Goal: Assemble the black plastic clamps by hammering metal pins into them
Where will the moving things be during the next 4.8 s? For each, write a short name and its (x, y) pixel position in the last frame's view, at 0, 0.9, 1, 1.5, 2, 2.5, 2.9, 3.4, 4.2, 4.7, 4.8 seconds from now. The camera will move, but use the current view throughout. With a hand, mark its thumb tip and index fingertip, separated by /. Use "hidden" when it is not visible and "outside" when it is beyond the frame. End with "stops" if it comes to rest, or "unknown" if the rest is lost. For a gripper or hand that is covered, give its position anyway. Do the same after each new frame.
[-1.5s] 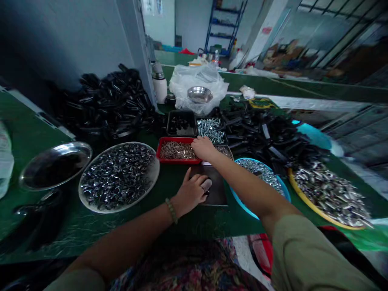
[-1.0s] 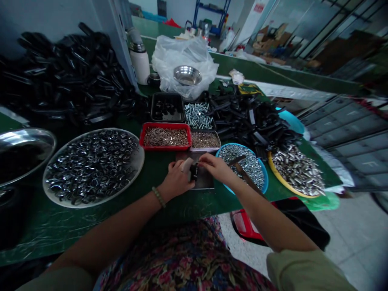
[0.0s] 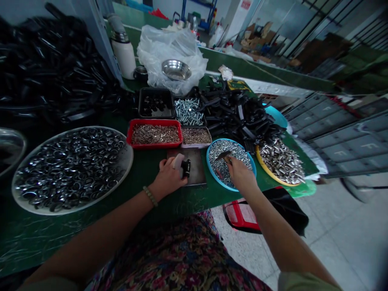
wooden-handled hammer: (231, 167) (236, 161) (226, 163) (246, 160) (248, 165) stops
black plastic clamp body: (186, 168) (186, 166) (186, 166) (186, 160) (184, 161) (182, 163) (181, 165) (190, 157) (191, 165) (180, 166) (180, 164)
silver metal sleeve: hidden hidden hidden hidden hidden (312, 146) (290, 144) (242, 142) (196, 157) (183, 156) (181, 154)
left hand: (185, 175)/(185, 159) (186, 172)/(187, 160) (185, 173)/(185, 160) (191, 164)/(193, 159) (195, 154)/(190, 142) (200, 160)/(188, 147) (181, 149)/(183, 148) (207, 163)/(192, 137) (206, 166)/(205, 163) (193, 160)/(190, 157) (189, 157)/(187, 153)
right hand: (228, 165)/(228, 158) (222, 161)/(220, 155) (214, 164)/(209, 159) (226, 156)/(227, 150) (297, 158)/(299, 157) (306, 148)/(305, 143) (294, 144)/(299, 145) (247, 145)/(247, 141) (208, 158)/(200, 152) (237, 119)/(236, 113) (236, 117)/(235, 111)

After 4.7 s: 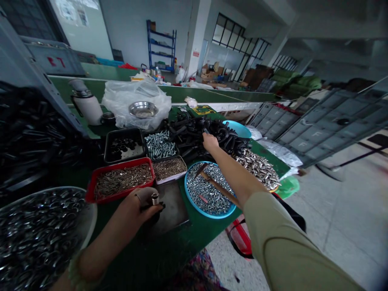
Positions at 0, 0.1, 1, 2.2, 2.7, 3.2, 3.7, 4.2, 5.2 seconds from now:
wooden-handled hammer: (218, 188) (218, 188) (218, 188) (218, 188) (218, 188) (218, 188) (218, 188) (218, 188) (177, 200)
black plastic clamp body: (152, 212) (151, 210) (146, 227) (148, 221) (150, 209) (151, 218) (151, 218) (159, 213) (160, 213)
silver metal sleeve: (155, 198) (152, 197) (149, 204) hidden hidden (167, 204) stops
black plastic clamp handle: (206, 132) (206, 130) (174, 222) (162, 235) (158, 198) (155, 199) (155, 199) (161, 196) (161, 194)
left hand: (161, 203)/(158, 199) (156, 201)/(154, 196) (150, 214)/(151, 210) (147, 218)/(148, 213) (155, 216)/(163, 210) (133, 171)/(135, 170) (135, 167)/(137, 167) (153, 203)/(155, 203) (153, 219)/(157, 203)
right hand: (205, 142)/(203, 137) (203, 141)/(202, 136) (161, 196)/(163, 210) (154, 202)/(151, 217) (140, 170)/(140, 171) (142, 169)/(138, 168) (173, 194)/(173, 196) (170, 199)/(173, 198) (183, 203)/(177, 195)

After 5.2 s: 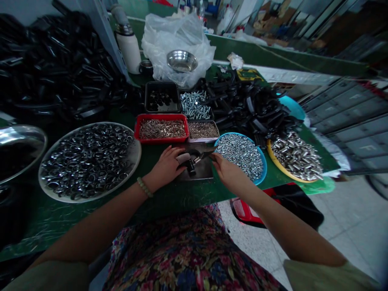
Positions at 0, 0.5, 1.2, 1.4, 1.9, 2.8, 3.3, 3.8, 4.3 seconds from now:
wooden-handled hammer: (213, 158) (234, 158) (244, 149) (244, 149) (244, 149) (244, 149) (244, 149) (244, 149) (235, 157)
black plastic clamp handle: (192, 152) (193, 153) (199, 176) stops
left hand: (184, 168)/(188, 157) (183, 169)/(191, 161) (194, 148)/(188, 148) (202, 124)/(201, 127) (203, 126)/(201, 127) (193, 163)/(194, 162) (191, 167)/(193, 166) (195, 173)/(195, 168) (193, 173)/(195, 166)
right hand: (216, 163)/(210, 155) (231, 159)/(229, 150) (207, 131)/(207, 130) (206, 132)/(207, 130) (208, 126)/(208, 125) (198, 151)/(197, 153) (196, 153)/(195, 154) (212, 152)/(206, 147) (233, 161)/(228, 150)

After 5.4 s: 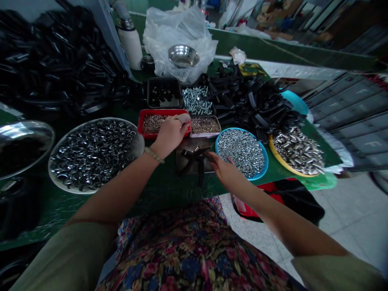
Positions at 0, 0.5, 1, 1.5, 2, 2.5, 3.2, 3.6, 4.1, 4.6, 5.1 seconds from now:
wooden-handled hammer: (208, 156) (238, 156) (241, 163) (237, 164) (236, 163) (229, 162) (228, 162) (223, 163) (240, 165) (256, 166) (256, 166)
black plastic clamp body: (187, 162) (187, 162) (187, 162) (194, 158) (195, 158) (194, 156) (193, 156) (191, 159) (181, 165) (185, 162) (190, 158)
silver metal sleeve: (198, 151) (198, 151) (198, 151) (199, 151) (200, 151) hidden hidden hidden (188, 152) (192, 150) (195, 143)
left hand: (190, 128)/(190, 125) (203, 122)/(202, 121) (198, 137)/(201, 138) (202, 155)/(201, 156) (200, 160)/(198, 161) (199, 161)/(196, 161) (200, 162)/(198, 162) (186, 177)/(191, 166) (141, 155)/(139, 142) (52, 134)/(54, 144) (133, 136)/(138, 130)
right hand: (214, 165)/(207, 154) (234, 158)/(233, 148) (235, 163)/(232, 154) (232, 165)/(228, 155) (230, 165)/(226, 154) (226, 167)/(221, 156) (223, 167)/(219, 157) (219, 170)/(213, 157) unknown

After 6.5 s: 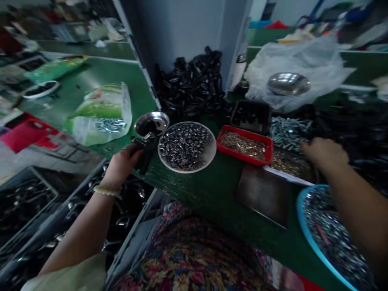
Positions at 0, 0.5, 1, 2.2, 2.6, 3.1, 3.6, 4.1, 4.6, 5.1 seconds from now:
black plastic clamp handle: (147, 157) (140, 156) stops
silver threaded bolt: hidden (303, 142) (307, 183) (296, 181) (279, 185) (254, 197) (256, 203) outside outside (296, 224)
small black plastic knob: hidden hidden hidden (289, 172) (268, 189) (251, 204) (258, 218) outside outside (304, 242)
left hand: (141, 152)/(141, 149) (142, 140)/(135, 136) (242, 124)/(243, 123) (295, 177)/(295, 172) (276, 195)/(276, 186) (225, 167)/(225, 164) (247, 183)/(243, 175) (375, 258)/(376, 256) (370, 252)/(378, 254) (306, 223)/(300, 214)
right hand: (293, 141)/(298, 142) (301, 144)/(304, 146) (309, 187)/(305, 180) (297, 184)/(296, 180) (274, 200)/(280, 182) (257, 200)/(251, 192) (261, 224)/(250, 212) outside outside (311, 249)/(297, 233)

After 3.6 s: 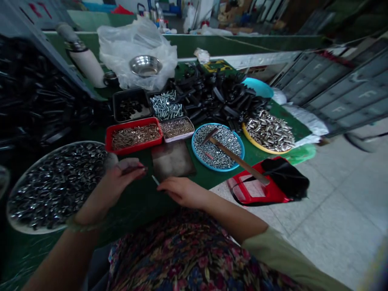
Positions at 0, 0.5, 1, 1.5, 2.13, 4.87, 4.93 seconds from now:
silver threaded bolt: (156, 180) (233, 154) (222, 158) (182, 170) (165, 165) hidden hidden
small black plastic knob: (162, 190) (235, 163) (226, 167) (189, 178) (172, 168) hidden hidden
left hand: (142, 170)/(141, 165) (220, 152)/(222, 151) (217, 152)/(220, 150) (181, 167)/(182, 162) (151, 161)/(158, 150) (112, 127)/(108, 125) (111, 130)/(108, 127)
right hand: (166, 191)/(155, 191) (236, 167)/(235, 159) (227, 169)/(225, 163) (194, 178)/(184, 176) (174, 167)/(173, 162) unknown

